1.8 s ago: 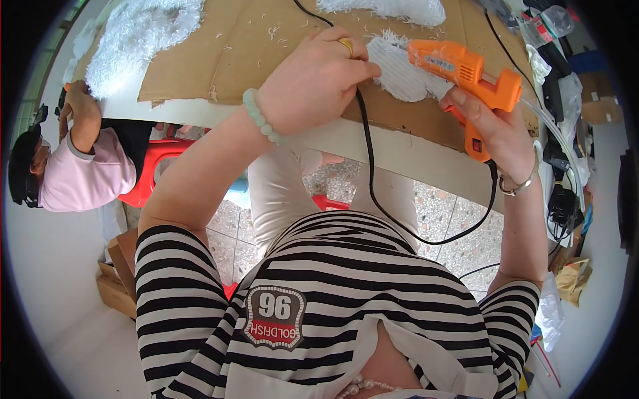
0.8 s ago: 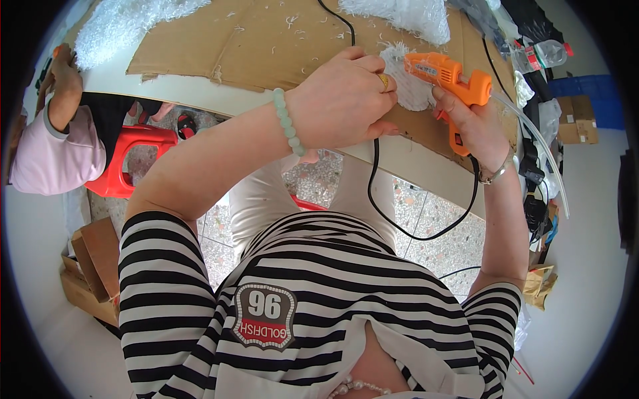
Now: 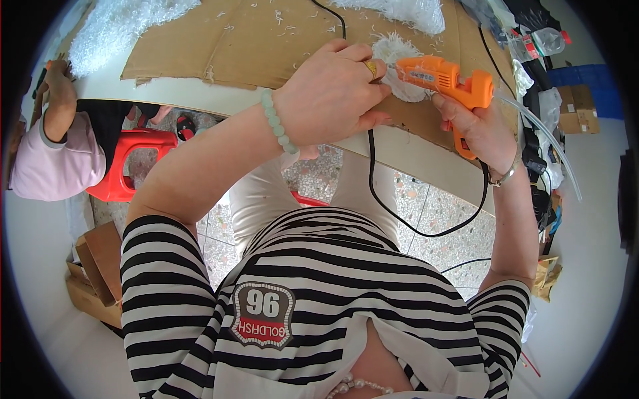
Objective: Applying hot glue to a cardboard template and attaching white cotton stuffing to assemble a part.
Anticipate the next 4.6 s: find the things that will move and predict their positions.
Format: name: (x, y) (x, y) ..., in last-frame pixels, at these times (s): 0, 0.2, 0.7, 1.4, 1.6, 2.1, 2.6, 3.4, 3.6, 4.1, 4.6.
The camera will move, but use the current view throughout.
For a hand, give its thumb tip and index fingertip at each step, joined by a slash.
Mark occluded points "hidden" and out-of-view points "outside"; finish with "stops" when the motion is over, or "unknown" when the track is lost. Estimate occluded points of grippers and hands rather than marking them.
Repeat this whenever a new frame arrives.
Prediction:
orange hot glue gun: (449, 82) (449, 68) (453, 80) (461, 91) (460, 90) (459, 91) (447, 91) (459, 105) (462, 109) (466, 108) (455, 106)
white fluffy fabric piece: (401, 72) (404, 73) (400, 73) (399, 68) (401, 68) (402, 68) (402, 69) (416, 73) (421, 76) (416, 72) (410, 69)
left hand: (374, 116)/(381, 91) (380, 117)/(375, 93) (379, 116)/(379, 91) (357, 40)/(365, 35) (384, 42)/(386, 39) (378, 39)/(374, 37) (380, 59)/(381, 52) (394, 62)/(394, 59) (400, 62)/(400, 58) (382, 66)/(388, 48) (380, 81)/(376, 72)
right hand: (436, 101)/(437, 97) (433, 87)/(433, 86) (439, 98)/(439, 96) (450, 107)/(444, 107) (448, 105)/(442, 106) (447, 107)/(440, 104) (433, 108)/(427, 104) (446, 123)/(443, 121) (450, 129)/(447, 125) (453, 127)/(449, 119) (442, 125)/(440, 115)

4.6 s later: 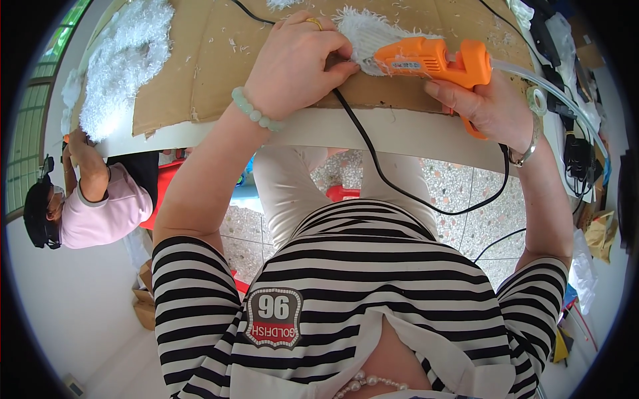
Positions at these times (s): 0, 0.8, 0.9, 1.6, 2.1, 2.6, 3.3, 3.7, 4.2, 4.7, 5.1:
orange hot glue gun: (439, 62) (466, 73) (471, 72) (469, 70) (461, 74) (484, 73) (474, 75) (462, 75) (476, 73) (488, 27) (454, 20)
white fluffy fabric piece: (375, 40) (385, 44) (386, 44) (386, 47) (388, 47) (388, 45) (389, 48) (389, 45) (389, 46) (394, 44) (393, 40)
left hand: (349, 65)/(341, 56) (350, 62)/(341, 56) (348, 60)/(342, 53) (345, 64)/(363, 51) (347, 65)/(362, 51) (363, 74)/(356, 57) (360, 74)/(354, 57) (350, 66)/(362, 48) (347, 60)/(364, 48) (364, 76)/(371, 61) (373, 68)/(373, 65)
right hand: (428, 89)/(429, 78) (455, 102)/(458, 91) (459, 102)/(462, 94) (462, 97)/(464, 91) (453, 104)/(458, 100) (474, 103)/(472, 95) (467, 103)/(469, 101) (452, 104)/(455, 98) (469, 100)/(473, 105) outside outside

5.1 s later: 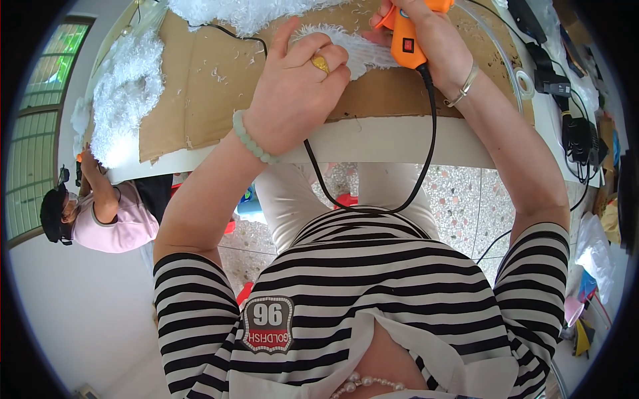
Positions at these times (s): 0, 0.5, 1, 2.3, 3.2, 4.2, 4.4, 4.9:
orange hot glue gun: (411, 15) (409, 21) (408, 24) (409, 20) (407, 18) (428, 5) (445, 7) (499, 63)
white fluffy fabric piece: (351, 50) (347, 46) (350, 43) (342, 44) (343, 42) (349, 44) (355, 45) (375, 50)
left hand: (337, 81)/(335, 78) (327, 61)/(325, 60) (334, 68)/(337, 57) (291, 64)/(286, 57) (307, 55)/(307, 49) (298, 27)/(322, 14) (298, 25)/(321, 12) (360, 61)/(366, 54)
right hand: outside outside/(369, 5) outside/(366, 2) (381, 2)/(366, 4) (375, 4)/(363, 6) outside outside (496, 75)/(482, 82)

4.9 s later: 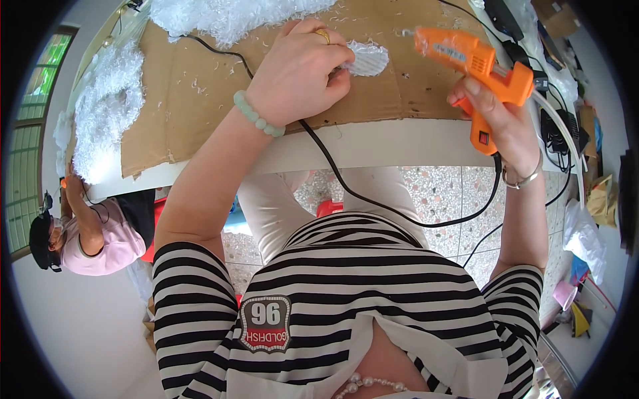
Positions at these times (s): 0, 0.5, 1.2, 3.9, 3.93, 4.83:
orange hot glue gun: (477, 64) (452, 75) (453, 77) (448, 83) (450, 83) (484, 43)
left hand: (339, 68)/(345, 61) (336, 70)/(344, 63) (330, 57)/(340, 47) (315, 50)/(342, 41) (315, 51)/(342, 42) (345, 73)/(349, 52)
right hand: (474, 76)/(460, 83) (440, 95)/(439, 98) (441, 99)/(443, 100) (438, 112)/(442, 105) (439, 111)/(443, 105) (478, 49)/(465, 71)

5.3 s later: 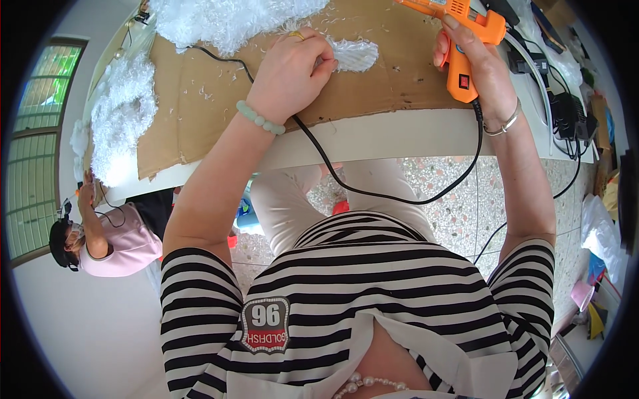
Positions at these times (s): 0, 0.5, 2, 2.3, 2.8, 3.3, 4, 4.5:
orange hot glue gun: (461, 20) (461, 19) (444, 25) (446, 24) (445, 25) (452, 23) (475, 10) (473, 8)
white fluffy fabric piece: (341, 53) (350, 53) (350, 51) (300, 41) (332, 49) (333, 55) (303, 42) (321, 46)
left hand: (328, 62)/(325, 58) (344, 68)/(339, 58) (345, 50)/(343, 39) (361, 50)/(355, 48) (339, 51)/(333, 38) (339, 54)/(340, 52) (270, 45)/(270, 38) (313, 61)/(307, 53)
right hand: (449, 20)/(444, 47) outside/(426, 6) (425, 1)/(405, 1) outside outside/(408, 3) outside outside outside

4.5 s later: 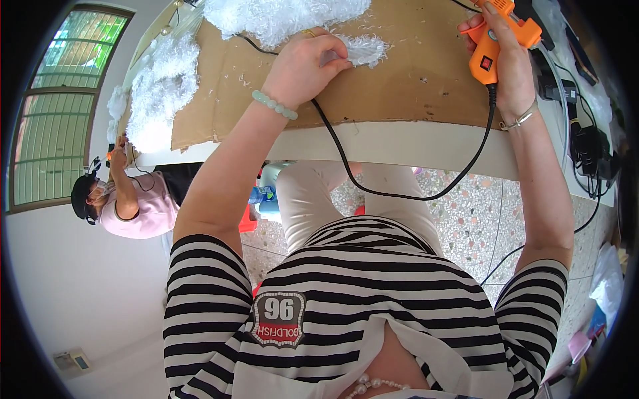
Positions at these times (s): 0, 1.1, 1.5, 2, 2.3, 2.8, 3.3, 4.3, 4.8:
orange hot glue gun: (501, 25) (490, 23) (489, 21) (490, 17) (486, 15) (479, 20) (482, 16) (489, 20) (486, 19)
white fluffy fabric piece: (353, 50) (351, 49) (347, 52) (347, 52) (337, 51) (346, 54) (346, 52) (156, 98) (95, 151)
left hand: (347, 63)/(341, 56) (353, 58)/(337, 37) (334, 36)/(350, 31) (329, 23)/(348, 20) (298, 38)/(297, 30) (327, 52)/(311, 40) (326, 40)/(331, 33) (153, 107)/(150, 106) (68, 205)/(49, 185)
right hand: (488, 3)/(477, 7) (476, 9)/(464, 11) (476, 9)/(464, 12) (482, 11)/(464, 21) (478, 13)/(463, 18) (473, 15)/(462, 21) (477, 14)/(467, 19) (492, 19)/(479, 30) (488, 18)/(477, 32)

